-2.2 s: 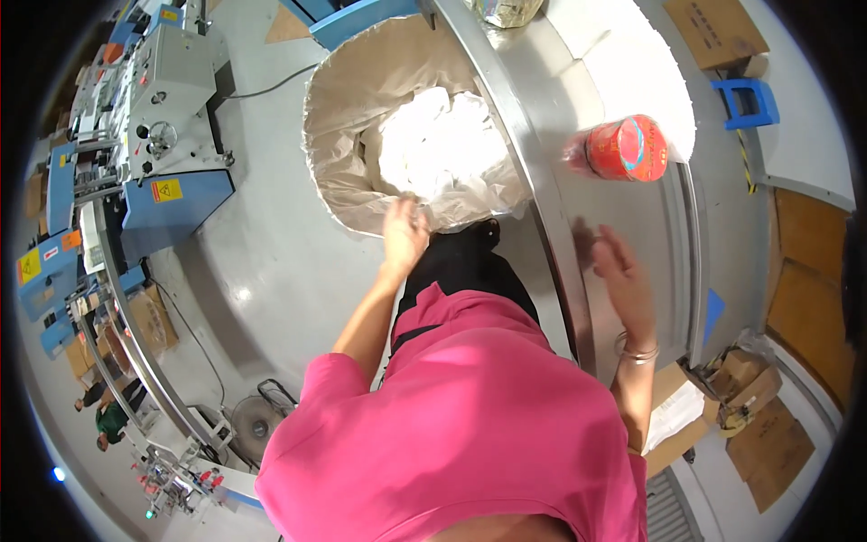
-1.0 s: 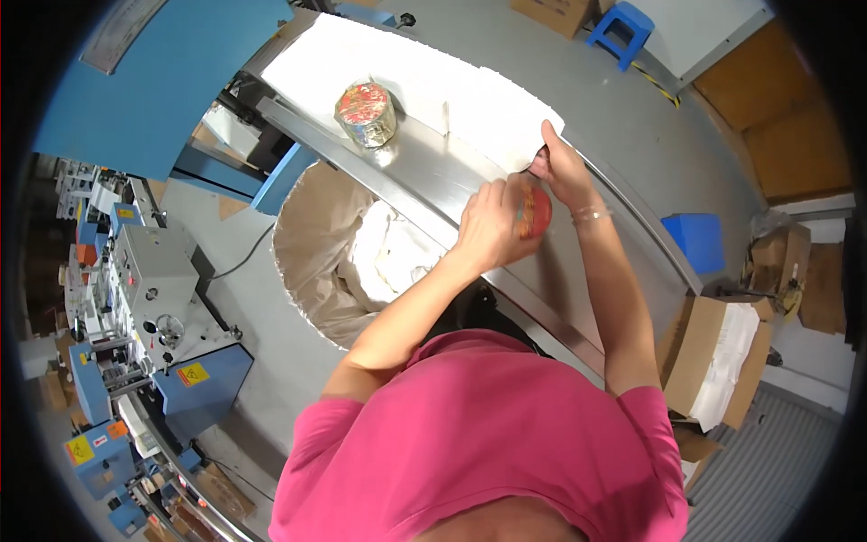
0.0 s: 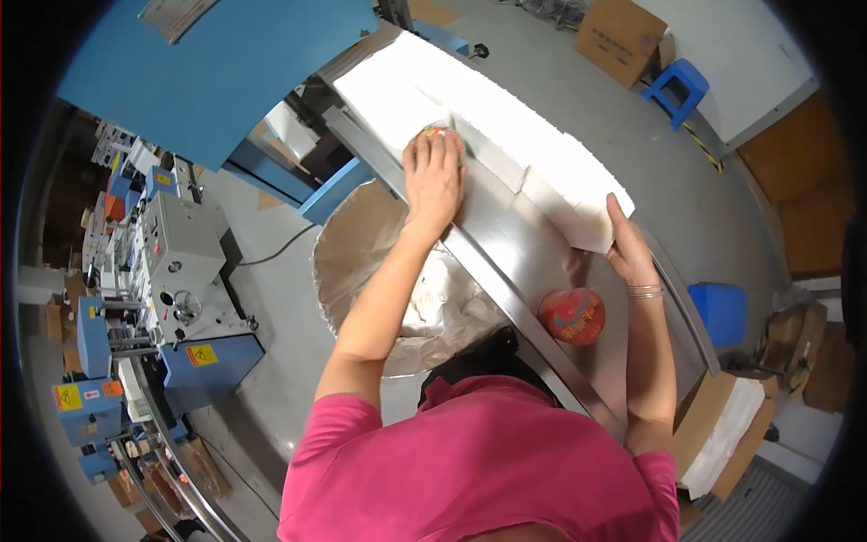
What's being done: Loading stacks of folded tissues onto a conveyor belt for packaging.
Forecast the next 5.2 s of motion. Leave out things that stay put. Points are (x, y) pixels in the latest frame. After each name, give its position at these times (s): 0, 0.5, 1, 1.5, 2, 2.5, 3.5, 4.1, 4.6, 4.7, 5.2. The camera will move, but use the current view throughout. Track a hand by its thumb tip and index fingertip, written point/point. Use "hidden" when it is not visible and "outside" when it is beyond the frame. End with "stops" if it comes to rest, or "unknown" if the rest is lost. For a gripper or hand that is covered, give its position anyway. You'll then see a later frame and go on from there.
red cylindrical can: (572, 316) (572, 316) (572, 316) (572, 316) (572, 316) (572, 316) (576, 310) (498, 103) (453, 97) stops
long row of folded white tissues: (522, 156) (521, 142) (522, 145) (523, 140) (515, 145) (523, 153) (581, 244) (569, 238) (577, 243) (586, 247) (617, 276)
left hand: (462, 169)/(447, 135) (453, 177)/(448, 140) (439, 85)/(430, 75) (437, 70)/(437, 64) (428, 63)/(426, 66) (457, 60)/(432, 58) (570, 254)/(544, 224) (513, 98)/(482, 69) (472, 114)/(456, 105) (487, 147)/(455, 146) (524, 184)/(509, 183)
right hand: (613, 195)/(591, 204) (594, 196)/(578, 204) (597, 196)/(580, 199) (600, 198)/(584, 199) (598, 200)/(584, 201) (592, 188)/(581, 197) (663, 280)/(654, 278) (663, 285)/(657, 284) (662, 290)/(656, 286) (663, 289)/(656, 285) (665, 305)/(652, 303)

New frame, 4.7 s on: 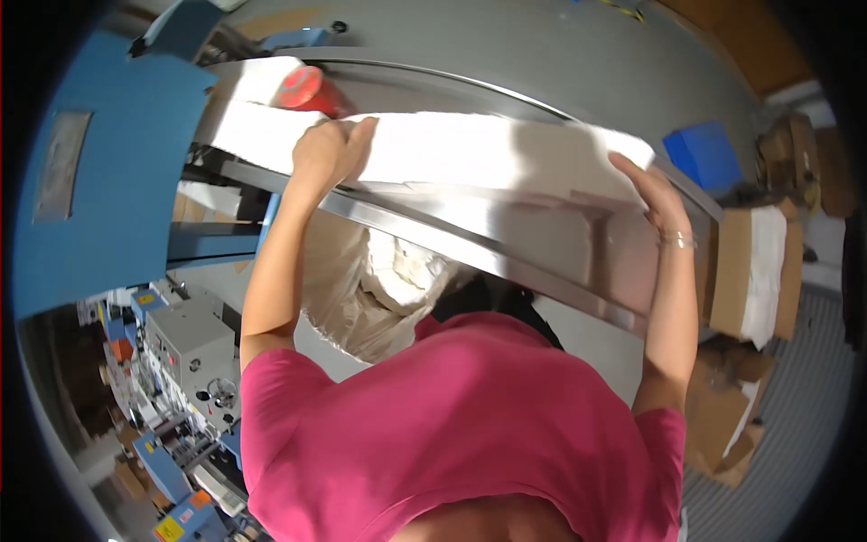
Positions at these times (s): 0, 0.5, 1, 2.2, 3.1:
long row of folded white tissues: (494, 159) (534, 163) (556, 174) outside outside
left hand: (363, 117)/(339, 132) (416, 129)/(404, 135) (487, 161)/(467, 145) (581, 509)/(616, 488) outside
right hand: (617, 158)/(613, 156) (627, 173)/(617, 176) (626, 196)/(625, 184) outside outside

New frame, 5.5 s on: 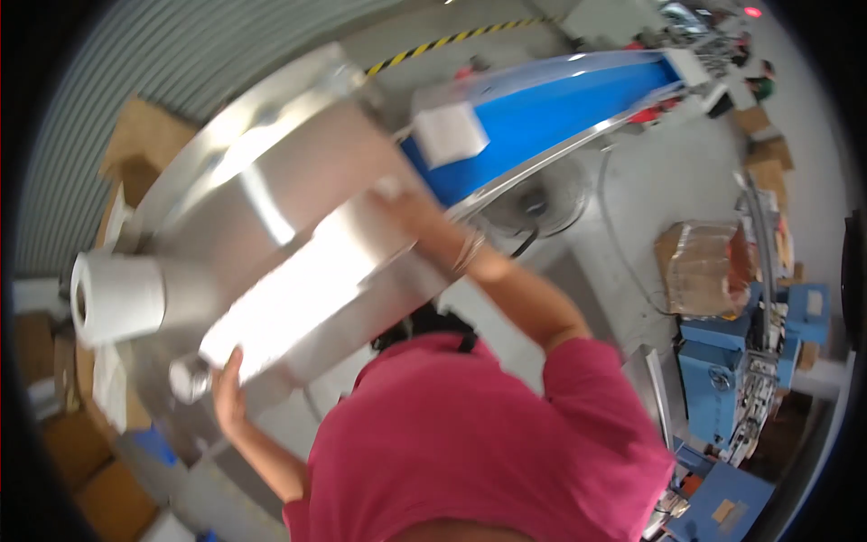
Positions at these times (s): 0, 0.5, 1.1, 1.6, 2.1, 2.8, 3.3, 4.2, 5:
long row of folded white tissues: (308, 285) (261, 301) (269, 301) (262, 306) (256, 314) (248, 322) stops
small stack of folded white tissues: hidden hidden hidden hidden hidden (370, 262) (521, 116) (557, 104) (557, 104)
small stack of folded white tissues: (450, 133) (450, 133) (450, 133) (450, 133) (450, 133) (450, 133) (450, 133) (449, 139) (501, 130)
left hand: (237, 354)/(225, 343) (197, 360)/(190, 360) (201, 350)/(192, 359) (246, 317)/(221, 307) (324, 265)/(308, 244) (312, 267)/(304, 254) (306, 271)/(298, 261) (312, 274)/(299, 264) (317, 277)/(301, 261)
right hand: (377, 217)/(365, 201) (302, 248)/(313, 224) (300, 253)/(297, 249) (311, 237)/(318, 228) (321, 229)/(315, 230) (391, 247)/(394, 242) (539, 128)/(534, 126) (452, 152)/(477, 144) (511, 123)/(534, 123)

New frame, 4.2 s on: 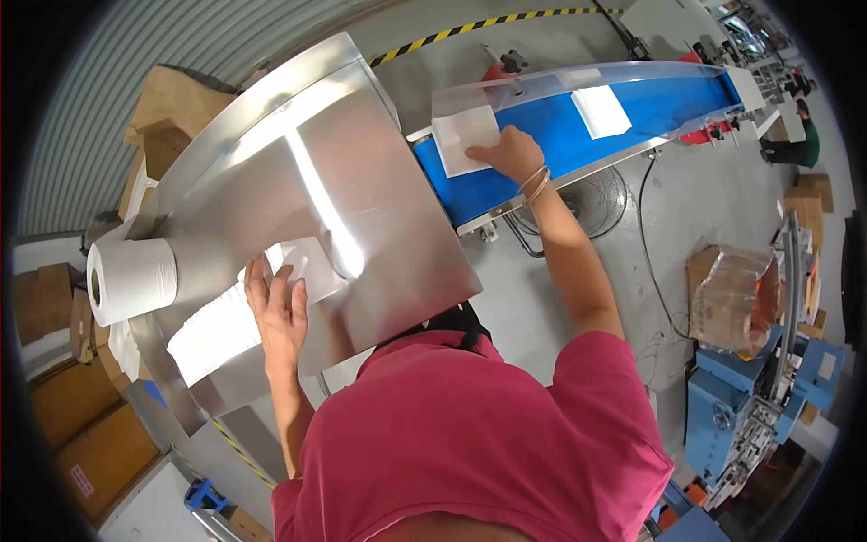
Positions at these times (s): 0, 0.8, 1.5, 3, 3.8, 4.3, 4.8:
small stack of folded white tissues: (466, 140) (532, 131) (532, 130) (532, 130) (532, 130) (532, 130) hidden
small stack of folded white tissues: hidden hidden (314, 256) (344, 237) (344, 237) (344, 237) hidden
left hand: (298, 283)/(288, 270) (303, 286)/(289, 269) (309, 303)/(275, 284) (311, 290)/(291, 262) (291, 349)/(281, 342) (284, 425)/(277, 422) (300, 457)/(293, 454)
right hand: (470, 154)/(502, 145) (545, 125)/(572, 127) (280, 234)/(309, 226) (375, 219)/(387, 199) (367, 234)/(366, 197) (241, 336)/(227, 311) (235, 465)/(228, 463)

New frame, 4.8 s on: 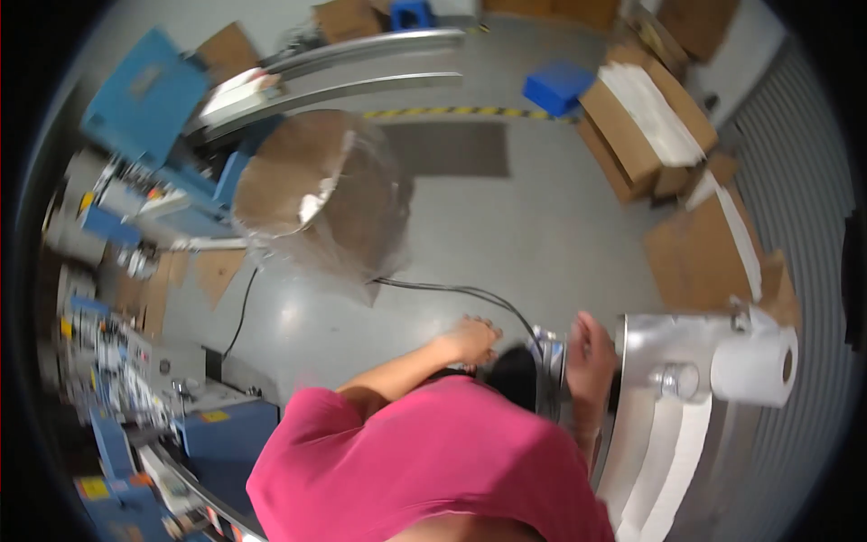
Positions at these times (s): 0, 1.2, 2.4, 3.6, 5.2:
left hand: (495, 357)/(496, 335) (458, 31)/(450, 31) (367, 17)/(364, 24) (266, 100)/(270, 115) (226, 136)/(237, 151)
right hand: (578, 329)/(585, 315) (559, 80)/(560, 77) (442, 30)/(437, 33) (278, 67)/(274, 73) (266, 82)/(263, 87)

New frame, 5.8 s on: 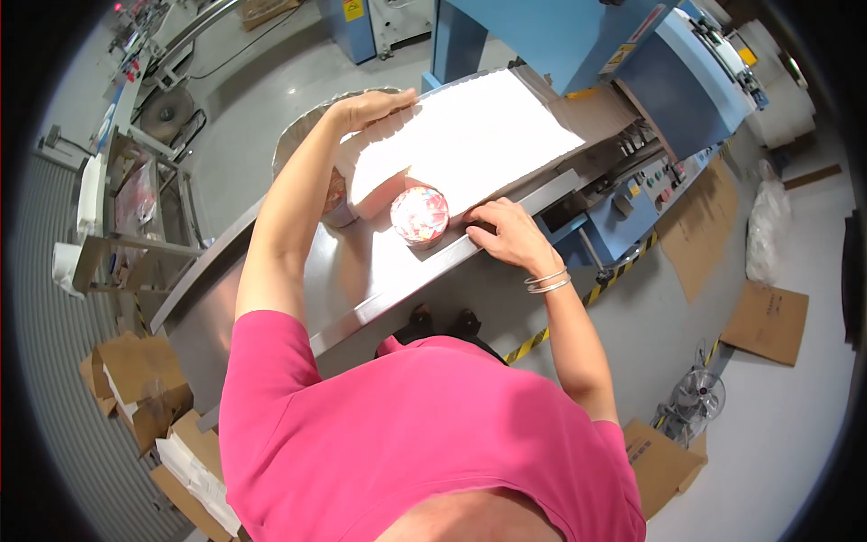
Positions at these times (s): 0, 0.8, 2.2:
gold can with patterned lid: (337, 198) (333, 194) (569, 322)
left hand: (416, 92)/(413, 114) (321, 152)/(326, 169) (653, 326)/(659, 318)
right hand: (475, 231)/(473, 222) (485, 264)/(486, 253) (578, 425)/(585, 423)

